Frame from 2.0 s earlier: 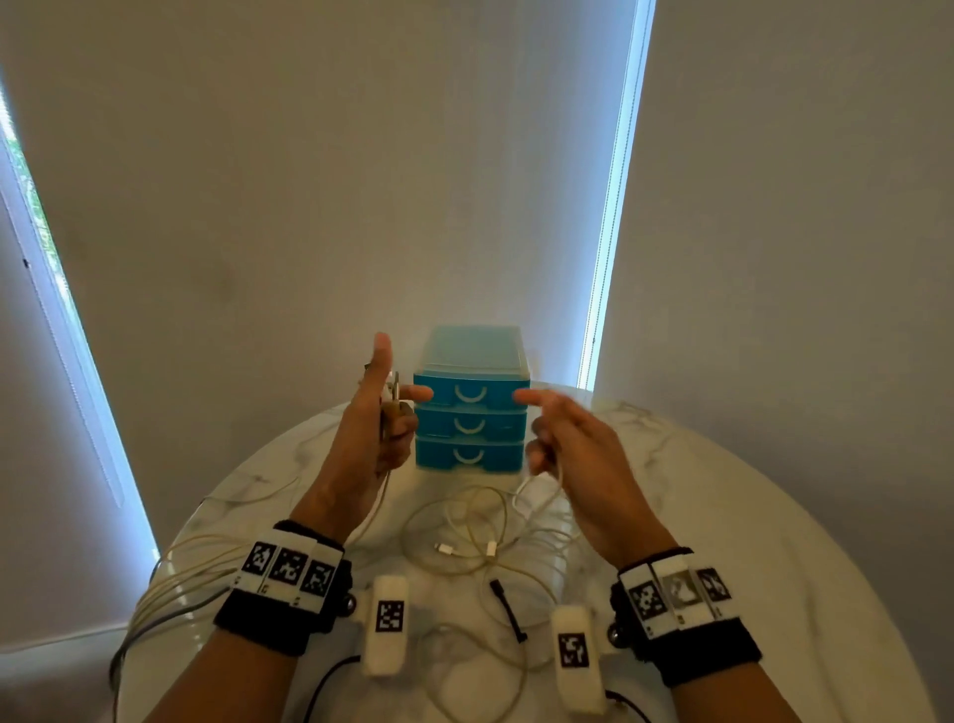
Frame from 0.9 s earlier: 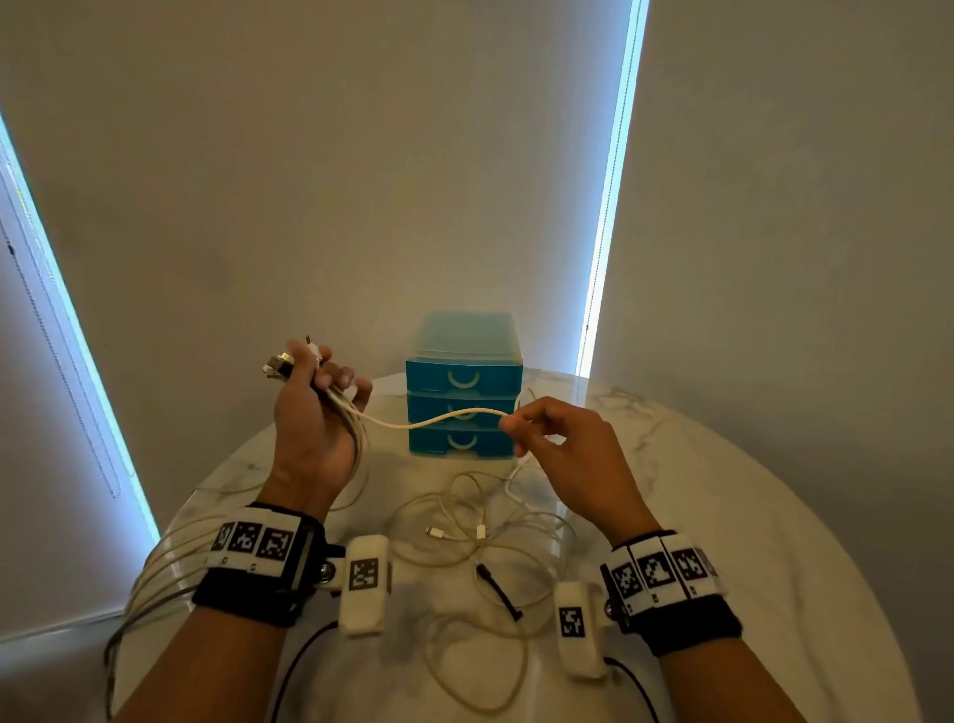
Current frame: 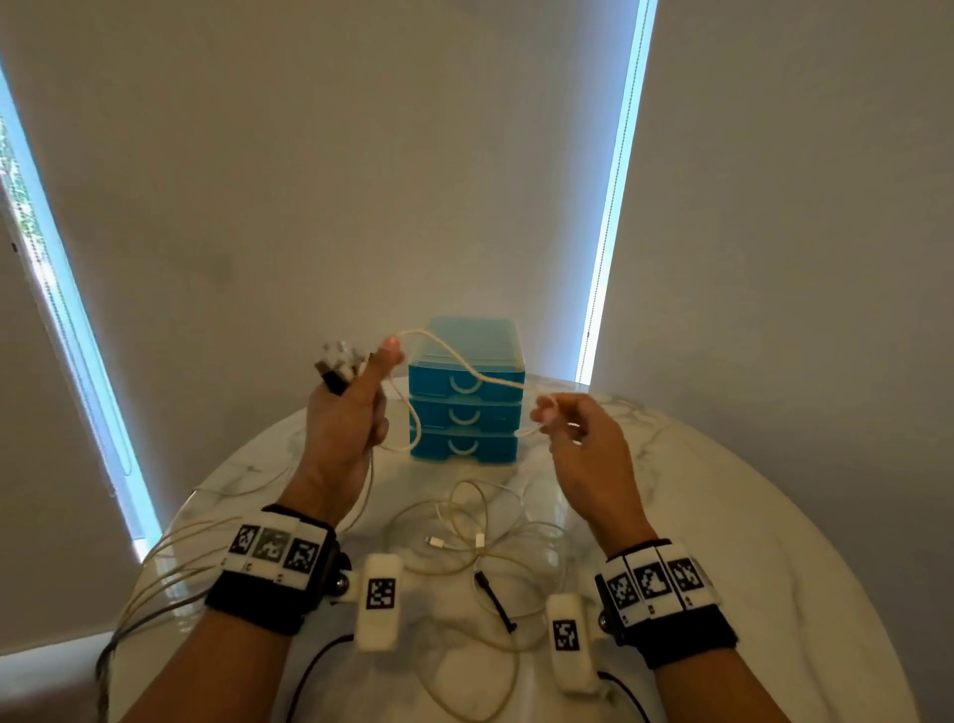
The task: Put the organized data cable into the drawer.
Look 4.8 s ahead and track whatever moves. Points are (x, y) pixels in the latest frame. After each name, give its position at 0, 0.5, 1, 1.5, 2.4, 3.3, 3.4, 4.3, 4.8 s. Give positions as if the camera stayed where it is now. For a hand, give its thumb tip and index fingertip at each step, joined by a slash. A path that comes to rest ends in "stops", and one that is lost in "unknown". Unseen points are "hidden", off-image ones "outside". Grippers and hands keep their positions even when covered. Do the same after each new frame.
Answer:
bundle of white and black data cables: (340, 373) (433, 403) (355, 375) (318, 372) (246, 363) (423, 423) (428, 421) (400, 402) (401, 403)
white data cable: (477, 374) (519, 389) (474, 423) (483, 311) (118, 391) (240, 494) (242, 494) (231, 496) hidden
thin white data cable: (468, 538) (468, 538) (468, 538) (468, 538) (468, 538) (468, 538) (468, 538) (468, 538) (524, 428)
beige data cable with black tie: (490, 590) (490, 590) (490, 590) (490, 590) (490, 590) (490, 590) (490, 590) (490, 590) (504, 516)
left hand: (390, 344)/(394, 361) (490, 408)/(483, 412) (411, 355)/(405, 369) (369, 369)/(364, 366) (325, 342)/(259, 340) (413, 377)/(439, 438) (422, 382)/(439, 438) (383, 346)/(423, 408) (451, 391)/(450, 416)
right hand: (551, 407)/(538, 401) (559, 380)/(541, 370) (514, 454)/(516, 458) (618, 307)/(641, 306) (385, 326)/(365, 324) (443, 434)/(457, 411) (442, 436)/(460, 410) (428, 473)/(443, 465) (552, 380)/(547, 335)

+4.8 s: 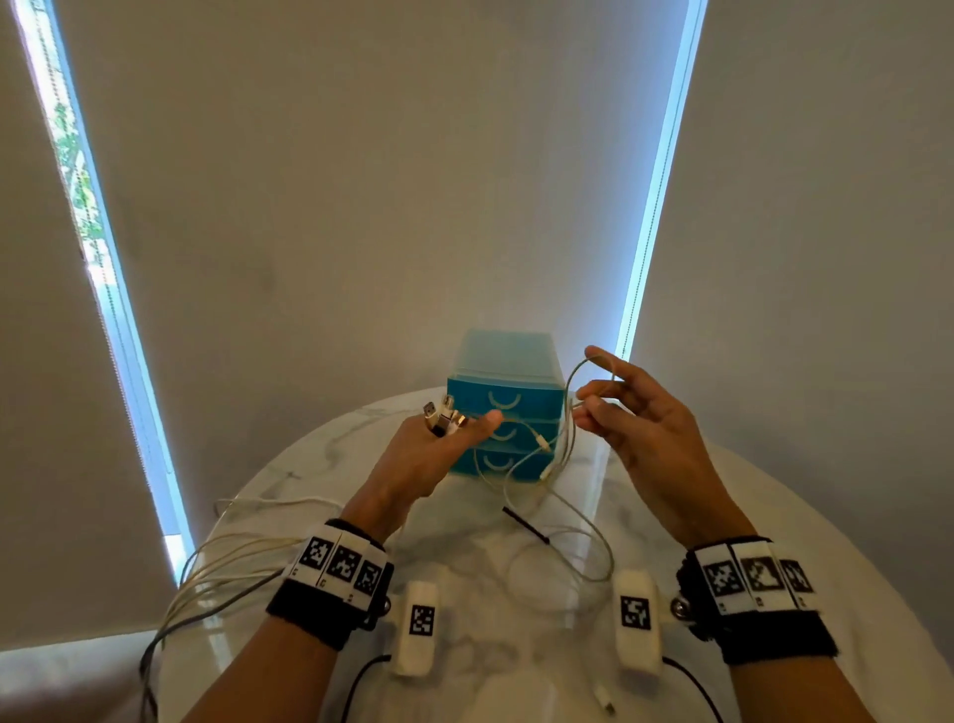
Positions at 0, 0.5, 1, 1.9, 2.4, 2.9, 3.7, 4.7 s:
bundle of white and black data cables: (443, 417) (466, 454) (482, 451) (377, 395) (423, 405) (430, 407) (439, 402) (454, 421)
thin white data cable: (563, 447) (563, 442) (592, 474) (524, 480) (527, 492) (585, 466) (487, 459) (533, 478)
left hand: (494, 407)/(490, 432) (507, 469)/(484, 487) (528, 462)/(522, 459) (412, 363)/(438, 379) (470, 389)/(482, 405) (471, 385)/(480, 411) (475, 384)/(464, 433) (505, 408)/(503, 430)
right hand: (598, 400)/(593, 354) (626, 399)/(621, 372) (605, 399)/(605, 392) (606, 449)/(611, 448) (546, 424)/(536, 422) (672, 378)/(656, 370) (479, 462)/(475, 471) (539, 442)/(525, 418)

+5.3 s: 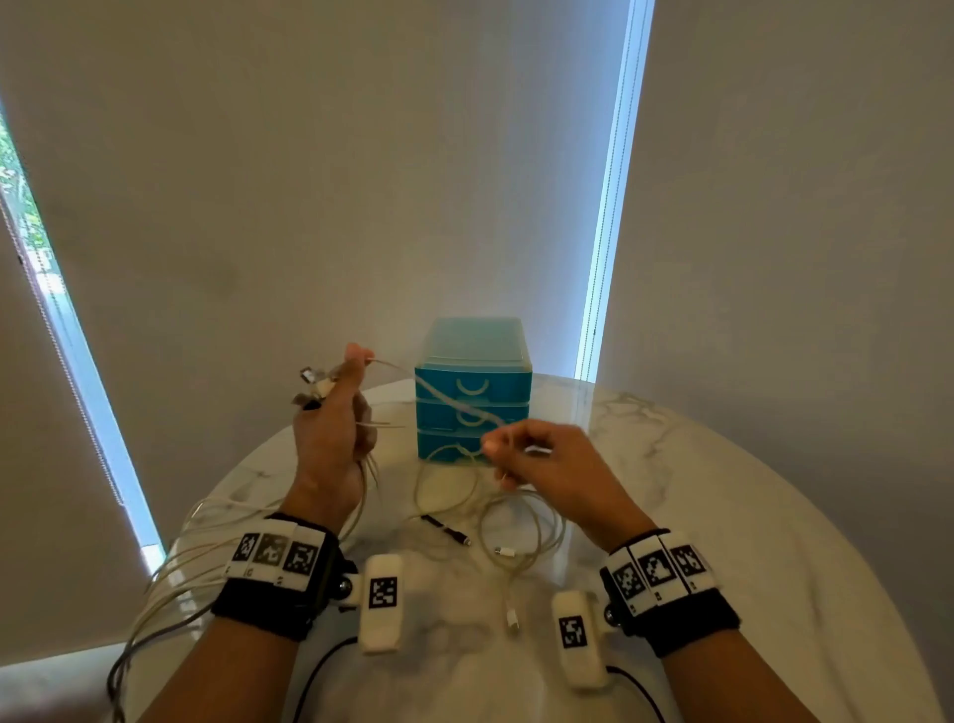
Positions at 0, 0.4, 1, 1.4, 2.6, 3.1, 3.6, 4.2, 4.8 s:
bundle of white and black data cables: (317, 391) (442, 427) (364, 382) (416, 409) (358, 390) (227, 389) (267, 383) (347, 396) (416, 450)
thin white data cable: (462, 407) (508, 415) (471, 437) (516, 400) (460, 431) (505, 350) hidden hidden hidden
beige data cable with black tie: (499, 526) (499, 526) (499, 526) (499, 526) (499, 526) (499, 526) (499, 526) (442, 548) (481, 479)
left hand: (358, 351)/(371, 360) (497, 433)/(493, 436) (407, 366)/(422, 372) (474, 419)/(475, 408) (408, 367)/(417, 370) (244, 338)/(279, 368) (277, 337)/(311, 383) (370, 367)/(367, 422) (460, 445)/(461, 470)
right hand: (492, 442)/(489, 444) (552, 376)/(530, 365) (449, 487)/(452, 487) (561, 379)/(552, 381) (452, 387)/(463, 402) (638, 262)/(620, 251) (399, 343)/(383, 351) (397, 506)/(435, 520) (551, 406)/(532, 411)

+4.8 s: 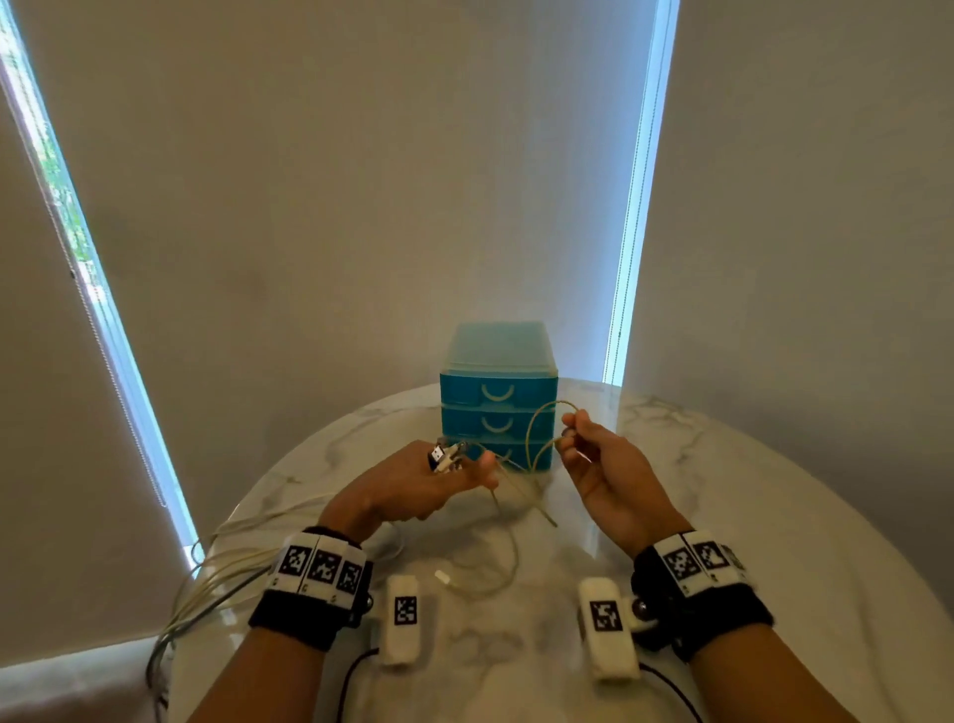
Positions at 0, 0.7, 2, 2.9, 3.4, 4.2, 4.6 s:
bundle of white and black data cables: (444, 458) (432, 447) (457, 468) (396, 402) (317, 393) (355, 395) (448, 436)
beige data cable with black tie: (514, 492) (502, 468) (558, 489) (539, 489) (510, 442) (503, 455) (512, 455)
left hand: (488, 453)/(490, 478) (470, 439)/(466, 470) (490, 477)/(483, 507) (413, 372)/(434, 398) (332, 359)/(351, 385) (411, 373)/(399, 388) (494, 438)/(489, 465)
right hand: (580, 413)/(561, 419) (534, 420)/(543, 419) (719, 436)/(702, 415) (443, 486)/(433, 513) (609, 391)/(596, 405) (567, 474)/(545, 473) (539, 465)/(534, 458)

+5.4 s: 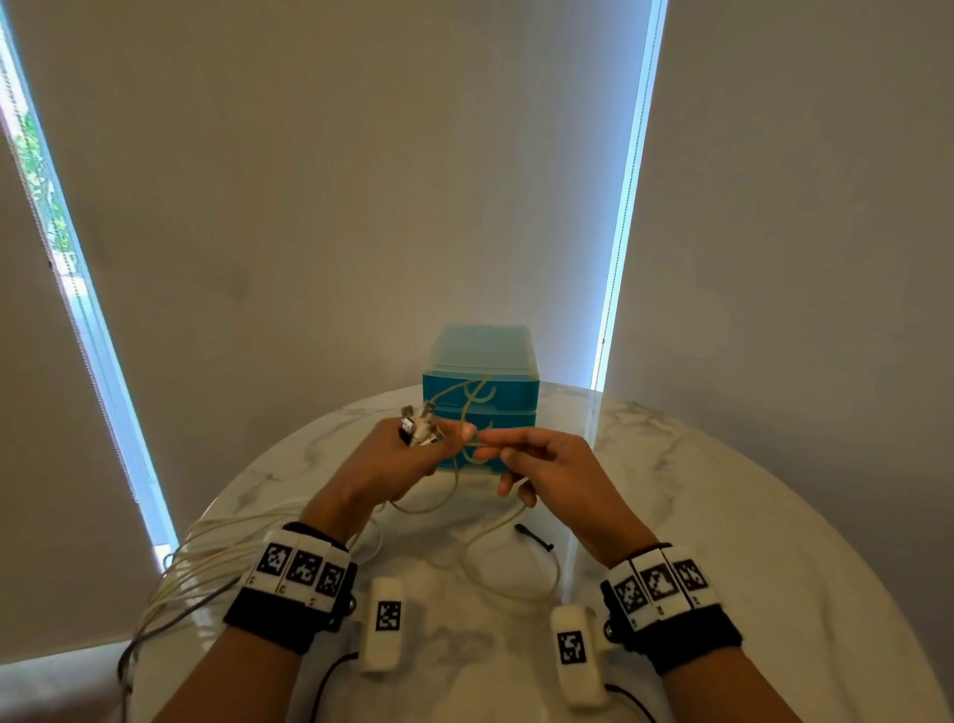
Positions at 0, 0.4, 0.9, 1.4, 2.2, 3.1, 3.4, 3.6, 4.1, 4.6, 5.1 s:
bundle of white and black data cables: (419, 428) (420, 426) (348, 405) (359, 415) (372, 422) (282, 396) (400, 412) (431, 430) (450, 446) (449, 455) (430, 423)
beige data cable with black tie: (484, 492) (485, 476) (456, 475) (499, 421) (493, 487) (55, 418) hidden hidden hidden hidden hidden
left hand: (466, 418)/(466, 438) (472, 427)/(471, 432) (396, 382)/(401, 409) (396, 396)/(396, 432) (408, 409)/(416, 440) (309, 350)/(315, 399) (447, 410)/(430, 414) (459, 457)/(445, 424) (486, 459)/(484, 441) (489, 471)/(489, 441) (474, 418)/(458, 428)
right hand: (511, 452)/(488, 437) (503, 458)/(504, 448) (492, 570)/(437, 510) (621, 376)/(573, 383) (569, 405)/(554, 398) (388, 320)/(364, 312) (462, 448)/(449, 440) (493, 419)/(492, 405) (475, 428)/(470, 394) (475, 448)/(447, 421) (512, 430)/(502, 401)

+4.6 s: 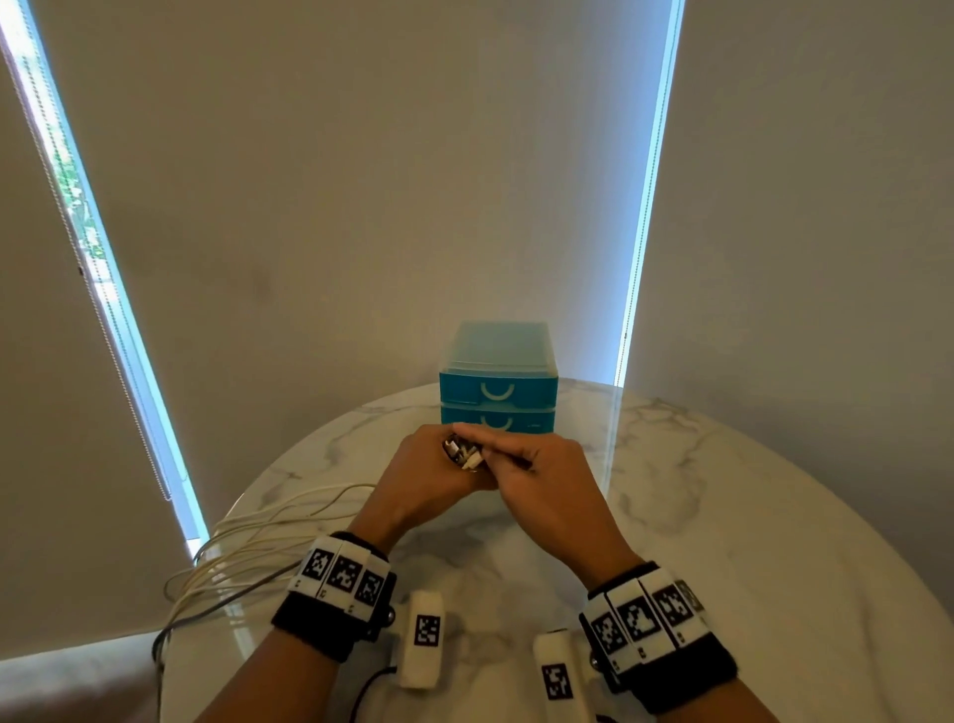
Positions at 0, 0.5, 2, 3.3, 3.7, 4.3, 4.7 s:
bundle of white and black data cables: (465, 453) (445, 422) (451, 437) (481, 476) (478, 484) (461, 530) (459, 538)
left hand: (506, 469)/(506, 440) (490, 416)/(474, 426) (465, 354)/(491, 367) (553, 454)/(548, 461) (578, 456)/(543, 459) (452, 463)/(436, 500) (379, 400)/(363, 431)
right hand: (491, 446)/(462, 420) (529, 427)/(519, 399) (472, 439)/(460, 439) (443, 478)/(436, 470) (476, 443)/(446, 469) (529, 416)/(502, 488) (492, 441)/(527, 489)

